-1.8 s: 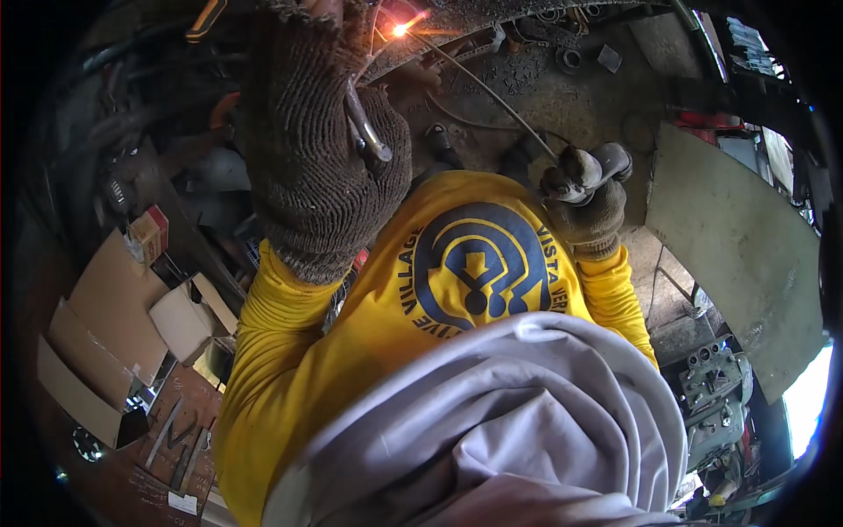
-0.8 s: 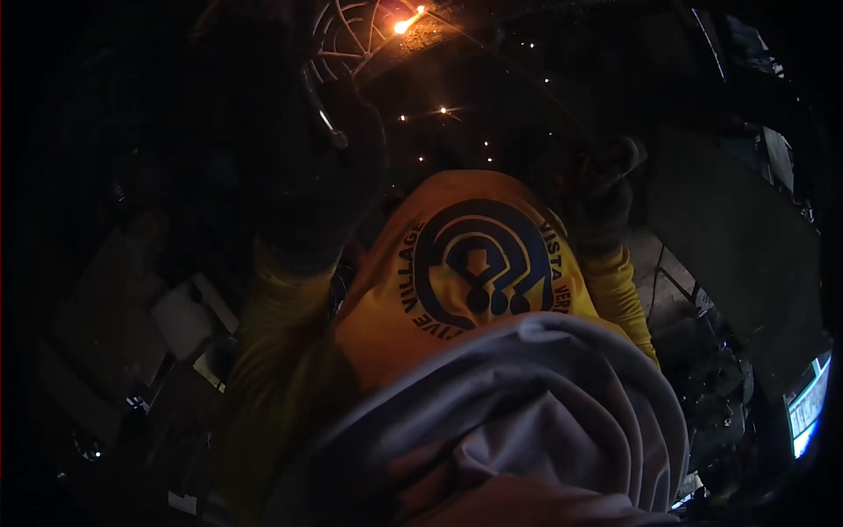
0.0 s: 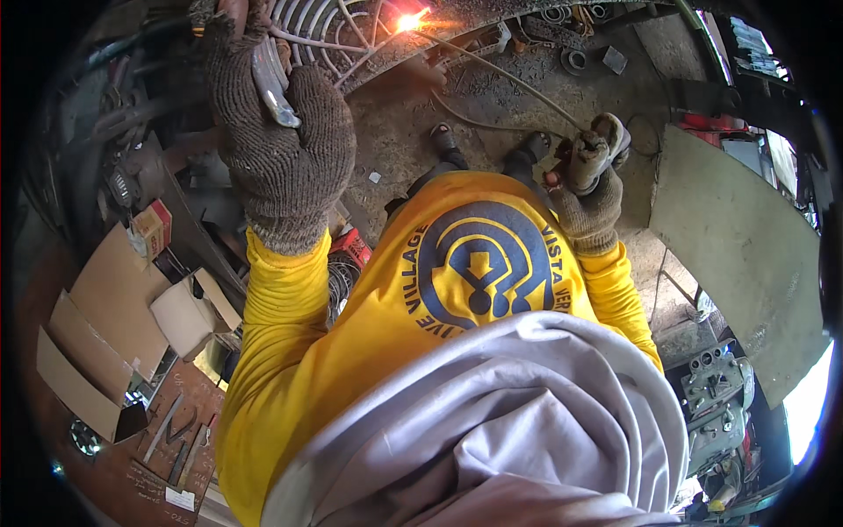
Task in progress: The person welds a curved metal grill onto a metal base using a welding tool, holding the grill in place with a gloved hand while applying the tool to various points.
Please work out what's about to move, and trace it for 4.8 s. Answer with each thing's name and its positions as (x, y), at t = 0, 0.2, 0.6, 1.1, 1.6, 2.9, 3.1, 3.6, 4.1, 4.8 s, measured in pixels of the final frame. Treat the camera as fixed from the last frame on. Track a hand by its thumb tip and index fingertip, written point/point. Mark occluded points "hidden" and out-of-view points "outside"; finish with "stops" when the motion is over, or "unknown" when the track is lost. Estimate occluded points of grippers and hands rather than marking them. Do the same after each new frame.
welding electrode holder with rod: (594, 153) (589, 144) (589, 142) (589, 138) (600, 147) (583, 144) (603, 156) (588, 148) (582, 144) (603, 136)
left hand: (322, 65)/(262, 13) (313, 68)/(265, 19) (326, 84)/(260, 25) (305, 81)/(252, 37) (313, 78)/(262, 34) (295, 114)/(271, 91) (336, 93)/(303, 53) (337, 93)/(260, 30) (310, 89)/(257, 33) (330, 92)/(287, 33)
right hand: (549, 180)/(562, 146) (548, 173)/(559, 141) (550, 178)/(557, 142) (551, 163)/(560, 129) (551, 169)/(569, 120) (542, 175)/(547, 134) (550, 171)/(560, 140) (546, 183)/(553, 142) (542, 173)/(549, 140) (549, 160)/(576, 123)

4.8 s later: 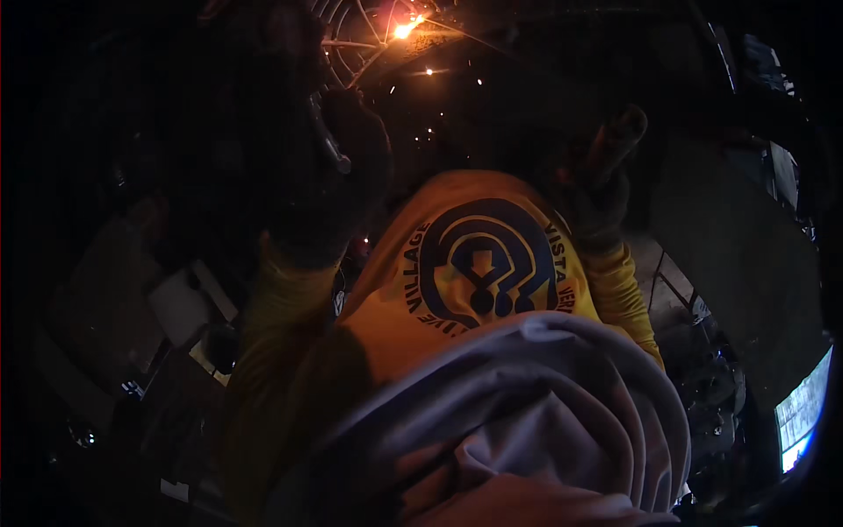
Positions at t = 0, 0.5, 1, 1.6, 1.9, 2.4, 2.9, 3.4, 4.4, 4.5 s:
curved metal wire grill: (352, 36) (352, 35) (350, 37) (349, 38) (342, 30) outside (267, 15) outside outside outside
welding electrode holder with rod: (613, 145) (604, 141) (595, 135) (632, 163) (644, 180) (659, 163) (665, 139) (732, 134) hidden hidden
left hand: (345, 89)/(302, 25) (348, 80)/(263, 23) (311, 113)/(283, 84) (326, 90)/(303, 35) (342, 81)/(254, 21) (237, 69)/(188, 20) (258, 83)/(191, 52) (277, 44)/(207, 3) (272, 55)/(193, 16) (271, 55)/(191, 18)
right hand: (557, 165)/(586, 129) (555, 179)/(565, 146) (551, 168)/(557, 141) (566, 177)/(586, 151) (581, 191)/(601, 156) (599, 173)/(624, 141) (609, 150)/(628, 126) (673, 130)/(697, 121) unknown

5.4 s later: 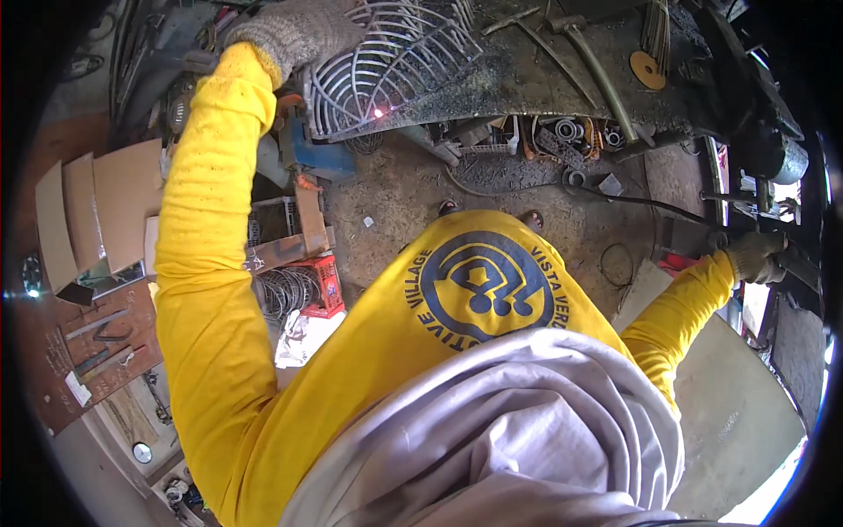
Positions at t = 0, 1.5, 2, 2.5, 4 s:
curved metal wire grill: (385, 63) (405, 65) (415, 65) (418, 72) (480, 102)
welding electrode holder with rod: (777, 257) (671, 288) (690, 320) (649, 284) (578, 239)
left hand: (362, 25)/(351, 1) (354, 52)/(351, 50) (388, 59)/(388, 26) (381, 41)/(392, 39) (464, 90)/(484, 75)
right hand: (785, 239)/(780, 264) (665, 279)/(683, 258) (697, 318)/(685, 289) (633, 296)/(641, 265) (533, 243)/(566, 237)

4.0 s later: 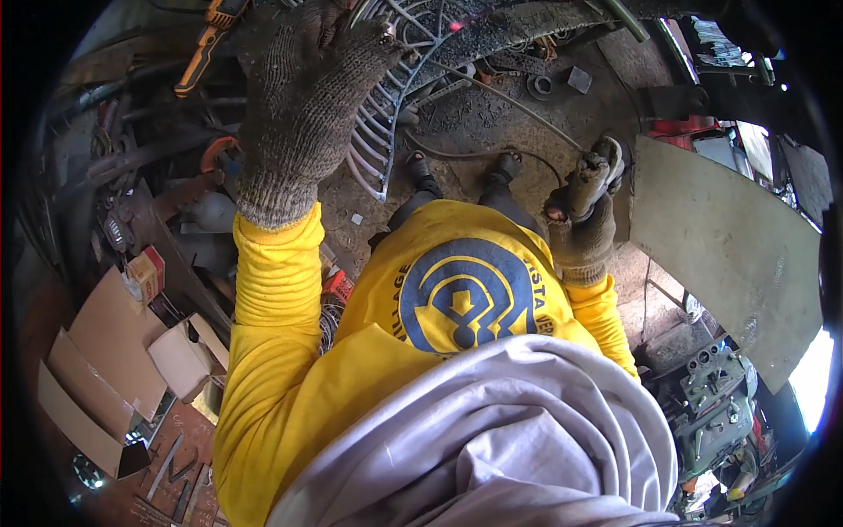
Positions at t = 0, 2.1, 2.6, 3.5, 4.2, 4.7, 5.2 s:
curved metal wire grill: (393, 72) (446, 97) (425, 100) (423, 126) (419, 97) (437, 90) (462, 99)
welding electrode holder with rod: (593, 179) (628, 193) (606, 182) (605, 176) (612, 176) (624, 173) (623, 171)
left hand: (359, 67)/(376, 31) (392, 47)/outside (365, 67)/(361, 24) (375, 58)/(342, 10) (364, 71)/(324, 25) (360, 65)/(313, 29) (420, 62)/outside
right hand: (542, 206)/(575, 179) (584, 194)/(607, 157) (559, 202)/(589, 182) (555, 197)/(585, 171) (563, 205)/(594, 176) (584, 202)/(609, 178) (577, 199)/(605, 175)

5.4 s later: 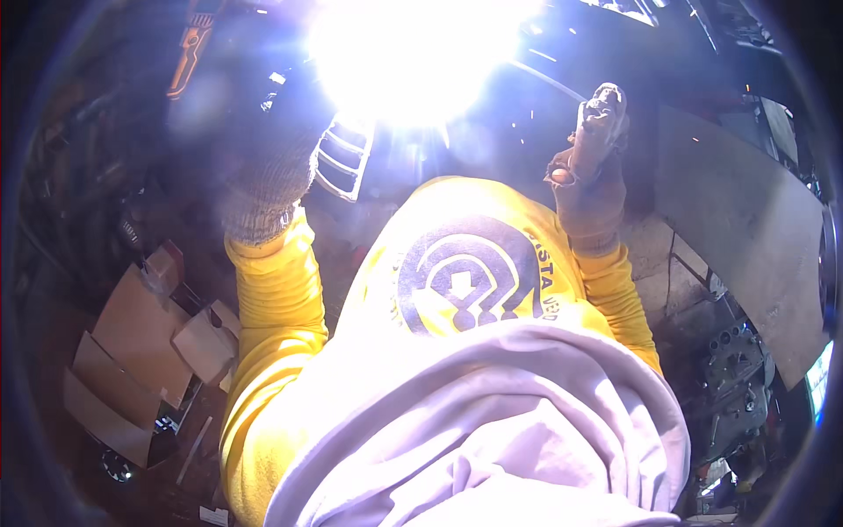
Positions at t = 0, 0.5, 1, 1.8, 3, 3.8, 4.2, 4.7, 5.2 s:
curved metal wire grill: (345, 145) (350, 81) (352, 86) (355, 144) (355, 75) (362, 79) stops
welding electrode holder with rod: (597, 130) (619, 158) (591, 144) (587, 131) (595, 134) (585, 138) (582, 138) (587, 136) (595, 138)
left hand: (277, 71)/(241, 21) (285, 40)/outside (285, 40)/outside (315, 17)/outside (305, 61)/(275, 16) (308, 42)/(250, 1) (297, 51)/(243, 9) (297, 45)/(248, 3) (295, 37)/outside
right hand: (550, 161)/(574, 118) (568, 172)/(603, 123) (543, 175)/(577, 147) (534, 162)/(567, 139) (550, 174)/(577, 142) (546, 172)/(571, 144) (544, 166)/(543, 124) (552, 157)/(574, 112) (550, 175)/(573, 136)

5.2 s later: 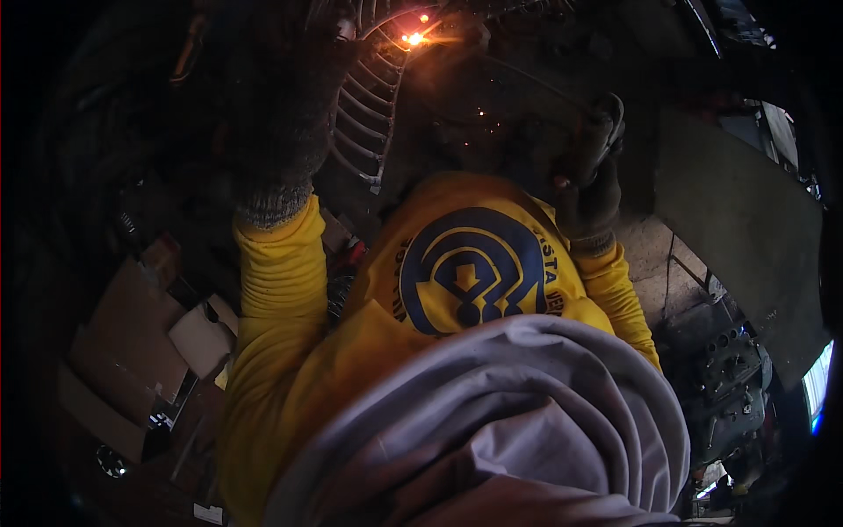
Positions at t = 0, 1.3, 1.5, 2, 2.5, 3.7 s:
curved metal wire grill: (375, 76) (368, 135) (374, 77) (362, 66) (388, 67) (380, 68)
left hand: (315, 28)/outside (309, 32)/outside (316, 31)/outside (304, 64)/(298, 28) (340, 44)/outside (311, 27)/outside
right hand: (556, 174)/(578, 137) (547, 159)/(572, 120) (546, 174)/(584, 135) (547, 167)/(572, 137) (560, 168)/(584, 145) (569, 174)/(588, 142)

